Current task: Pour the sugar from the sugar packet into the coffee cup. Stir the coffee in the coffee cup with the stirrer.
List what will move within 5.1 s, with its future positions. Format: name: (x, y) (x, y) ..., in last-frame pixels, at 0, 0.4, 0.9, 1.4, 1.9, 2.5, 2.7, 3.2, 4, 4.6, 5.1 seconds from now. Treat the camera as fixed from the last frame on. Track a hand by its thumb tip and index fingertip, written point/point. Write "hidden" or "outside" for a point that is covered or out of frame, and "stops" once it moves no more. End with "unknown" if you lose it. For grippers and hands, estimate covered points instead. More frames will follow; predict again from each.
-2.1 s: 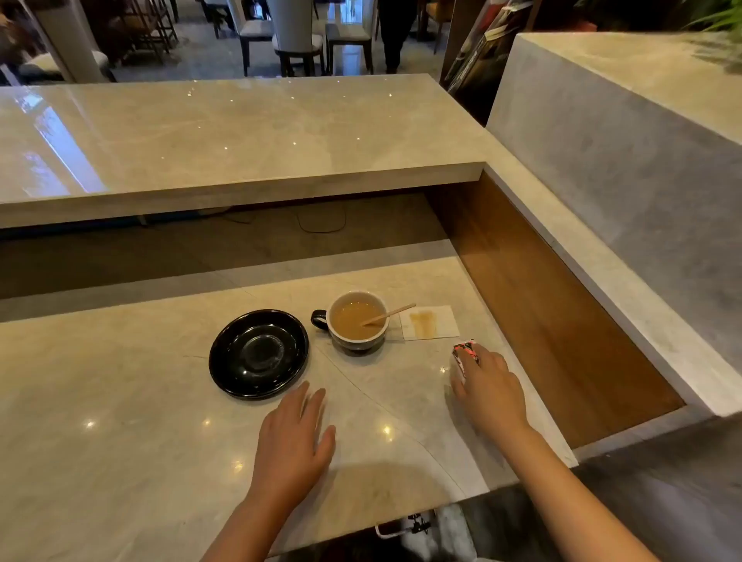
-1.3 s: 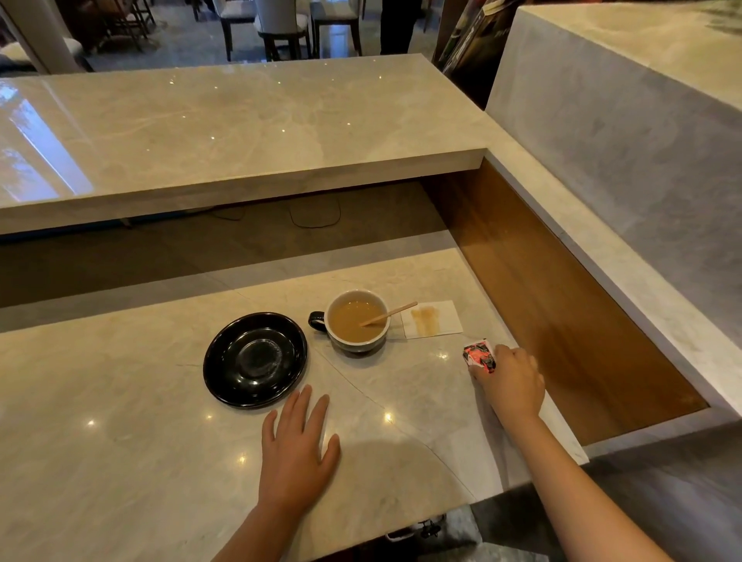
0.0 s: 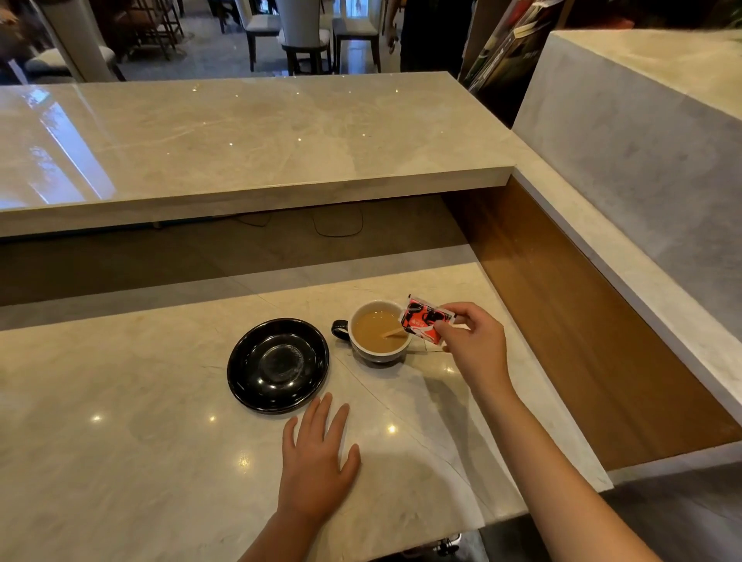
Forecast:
red and black sugar packet: (425, 320) (392, 313) (399, 316) (445, 324) (504, 373) (506, 380) (494, 377) stops
wooden stirrer: (394, 333) (394, 333) (394, 333) (394, 333) (394, 333) (394, 333) (394, 333) (394, 333) (402, 309) (393, 332) (410, 314)
right hand: (438, 322)/(435, 309) (402, 305)/(397, 294) (418, 312)/(414, 311) (449, 340)/(448, 336) (516, 381)/(513, 379) (498, 396)/(501, 376) (498, 399)/(499, 381) (432, 319)/(447, 299) (418, 301)/(413, 301) (411, 325)/(402, 323) (424, 311)/(421, 308)

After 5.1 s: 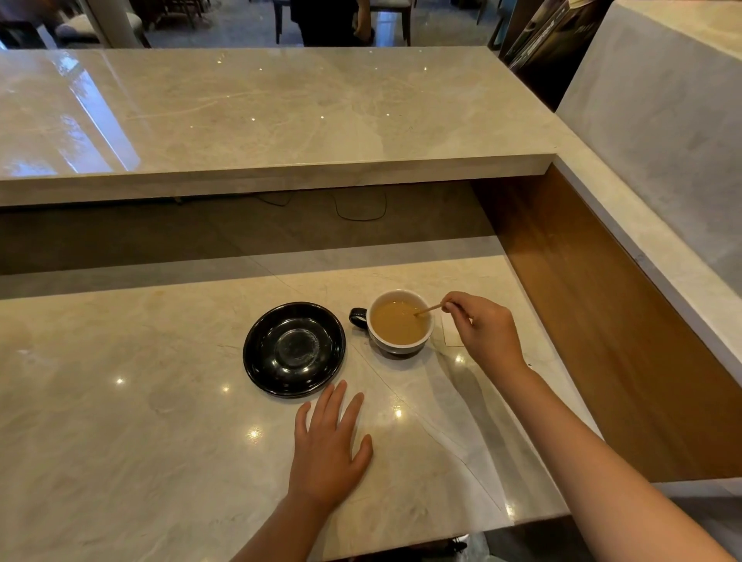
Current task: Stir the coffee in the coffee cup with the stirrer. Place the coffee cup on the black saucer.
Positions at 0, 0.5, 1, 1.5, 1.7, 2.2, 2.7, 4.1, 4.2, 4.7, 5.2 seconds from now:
wooden stirrer: (434, 308) (424, 336) (423, 304) (429, 333) (414, 326) (434, 311) (415, 328) (493, 333) (514, 328) (487, 338) (485, 350)
right hand: (448, 305)/(445, 301) (437, 328)/(431, 326) (437, 300)/(431, 299) (447, 322)/(438, 322) (434, 319)/(425, 317) (447, 308)/(442, 305) (436, 321)/(426, 320) (529, 319)/(520, 316) (537, 321)/(530, 314) (488, 361)/(483, 350) (475, 399)/(471, 386)

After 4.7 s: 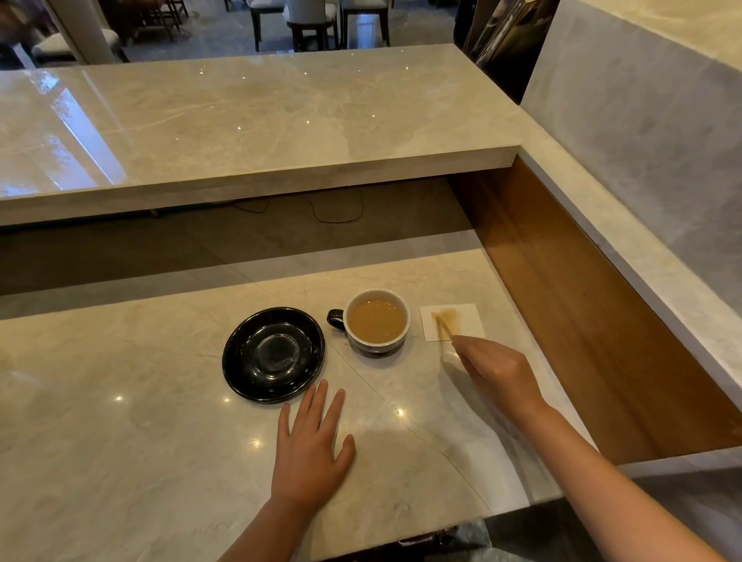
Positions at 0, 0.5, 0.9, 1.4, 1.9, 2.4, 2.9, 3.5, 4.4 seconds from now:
wooden stirrer: (446, 330) (444, 342) (426, 366) stops
black and white coffee cup: (377, 321) (377, 321) (377, 321) (377, 321) (371, 322) (360, 319) (278, 323) (261, 339) (266, 340)
right hand: (464, 353)/(458, 343) (453, 392)/(451, 380) (452, 403)/(450, 388) (376, 358)/(380, 298) (368, 355)/(354, 289) (349, 353)/(341, 289) (276, 359)/(260, 292) (260, 375)/(240, 312) (325, 335)/(330, 312)

